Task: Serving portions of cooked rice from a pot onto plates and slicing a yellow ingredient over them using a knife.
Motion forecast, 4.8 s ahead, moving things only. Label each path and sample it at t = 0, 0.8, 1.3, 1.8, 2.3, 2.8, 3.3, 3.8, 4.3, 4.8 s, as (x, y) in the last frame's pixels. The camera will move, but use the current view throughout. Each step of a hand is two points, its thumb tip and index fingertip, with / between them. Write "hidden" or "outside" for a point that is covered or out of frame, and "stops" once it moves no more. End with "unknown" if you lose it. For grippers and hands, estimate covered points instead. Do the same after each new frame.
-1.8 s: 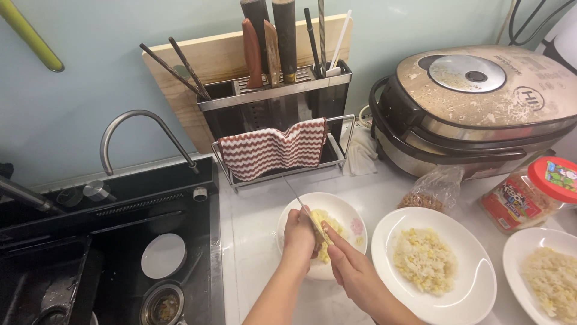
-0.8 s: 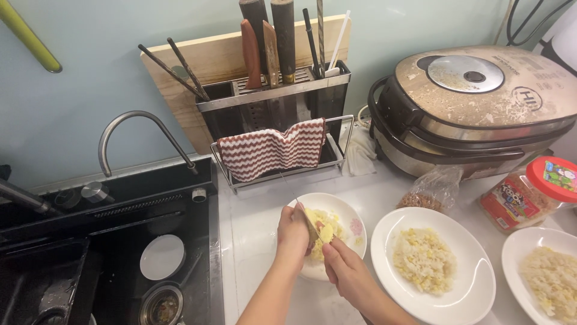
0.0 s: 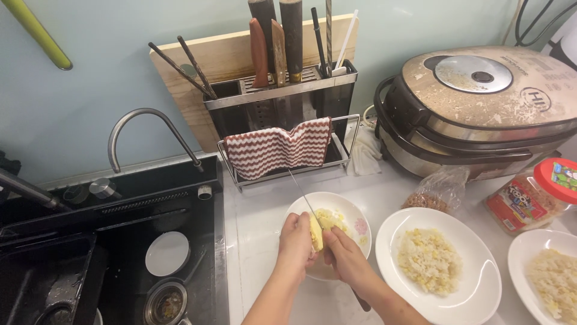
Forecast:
kitchen knife with dark handle: (324, 231) (320, 236) (317, 234) (332, 234) (335, 240) (317, 238) (321, 234) (319, 236) (312, 238) (330, 237)
lump of yellow paste: (315, 232) (311, 231) (312, 234) (298, 228) (303, 224) (309, 224) (313, 236) (311, 235) (306, 229) (298, 230)
left hand: (303, 212)/(309, 223) (299, 210)/(305, 220) (299, 212)/(308, 222) (288, 206)/(293, 214) (293, 201)/(297, 211) (296, 201)/(306, 214) (299, 214)/(311, 226) (295, 210)/(306, 221) (290, 208)/(301, 219) (285, 209)/(293, 220)
right hand: (330, 233)/(322, 236) (326, 235)/(318, 222) (324, 237)/(317, 222) (335, 229)/(330, 216) (342, 233)/(329, 229) (330, 241)/(318, 225) (326, 234)/(318, 220) (326, 241)/(317, 223) (325, 242)/(313, 226) (331, 232)/(325, 214)

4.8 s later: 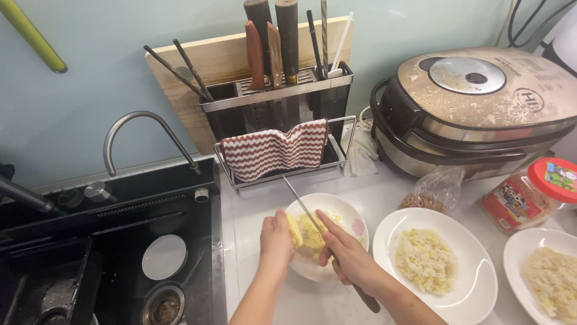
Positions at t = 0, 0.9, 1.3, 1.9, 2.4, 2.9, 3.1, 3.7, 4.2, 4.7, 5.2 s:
kitchen knife with dark handle: (325, 237) (313, 239) (312, 239) (318, 235) (366, 230) (430, 256) (439, 261) (432, 255) (433, 255) (427, 260) (424, 254)
lump of yellow paste: (294, 231) (307, 236) (305, 231) (307, 236) (342, 227) (421, 251) (426, 252) (421, 249) (418, 249) stops
left hand: (280, 210)/(289, 221) (289, 211)/(302, 220) (290, 210)/(299, 221) (291, 216)/(301, 227) (327, 201)/(334, 215) (412, 218)/(418, 234) (412, 222)/(420, 236) (408, 224)/(416, 236) (406, 223)/(414, 237) stops
right hand: (326, 232)/(320, 214) (324, 242)/(312, 226) (327, 242)/(314, 226) (322, 231)/(313, 214) (370, 227)/(353, 216) (445, 264)/(429, 239) (450, 263)/(433, 242) (439, 255)/(423, 237) (440, 256)/(424, 236) (443, 261)/(423, 242) (435, 260)/(420, 243)

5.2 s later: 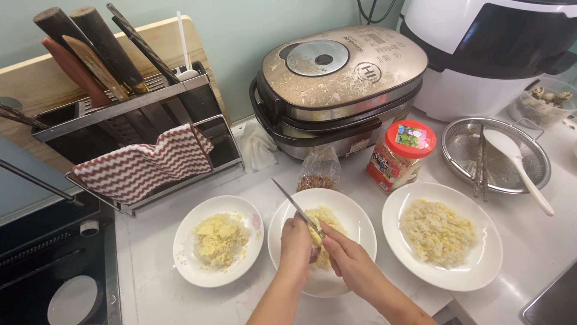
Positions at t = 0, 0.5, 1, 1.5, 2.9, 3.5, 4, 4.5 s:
kitchen knife with dark handle: (321, 235) (329, 243) (322, 241) (323, 241) (324, 243) (331, 247) (325, 238) (320, 239)
right hand: (327, 238)/(319, 225) (331, 234)/(318, 228) (330, 241)/(319, 225) (332, 241)/(320, 228) (335, 245)/(321, 228) (335, 240)/(321, 231) (328, 235)/(316, 238) (330, 242)/(318, 225)

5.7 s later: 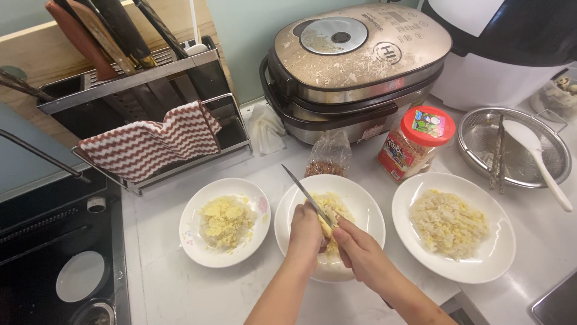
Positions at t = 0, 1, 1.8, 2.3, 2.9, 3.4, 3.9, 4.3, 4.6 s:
kitchen knife with dark handle: (333, 227) (357, 217) (463, 224) (463, 217) (462, 219) (456, 218) (456, 218) (454, 218) (459, 218)
lump of yellow paste: (325, 226) (325, 212) (448, 221) (445, 217) (452, 217) (438, 213) (444, 219) (435, 214) (441, 218)
left hand: (306, 200)/(320, 210) (312, 191)/(326, 200) (439, 194)/(450, 209) (436, 185)/(446, 198) (444, 193)/(453, 208) (430, 184)/(437, 199) (435, 188)/(442, 202) (425, 183)/(432, 198) (429, 186)/(436, 201)
right hand: (339, 227)/(328, 237) (360, 206)/(345, 199) (471, 222)/(459, 203) (472, 218)/(458, 199) (470, 214)/(453, 199) (475, 221)/(454, 205) (464, 219)/(448, 205) (473, 221)/(452, 204) (470, 220)/(452, 200)

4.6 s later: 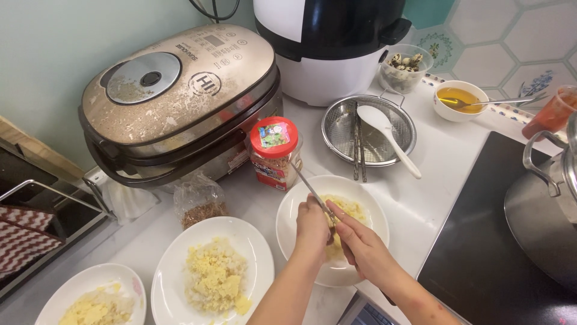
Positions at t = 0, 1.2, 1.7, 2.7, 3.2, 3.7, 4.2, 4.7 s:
kitchen knife with dark handle: (335, 222) (328, 226) (334, 221) (349, 224) (327, 228) (331, 224) (331, 229) (348, 221)
lump of yellow paste: (329, 221) (321, 217) (325, 217) (311, 213) (319, 215) stops
left hand: (309, 194)/(322, 205) (303, 193)/(316, 205) (306, 193)/(321, 204) (296, 188)/(304, 200) (303, 197)/(319, 204) (305, 201)/(323, 210) (307, 197)/(321, 207) (312, 194)/(319, 202)
right hand: (341, 223)/(329, 204) (341, 226)/(327, 210) (334, 221)/(324, 202) (349, 212)/(337, 209) (337, 226)/(324, 209) (333, 219)/(322, 202) (336, 221)/(323, 210) (350, 212)/(340, 207)

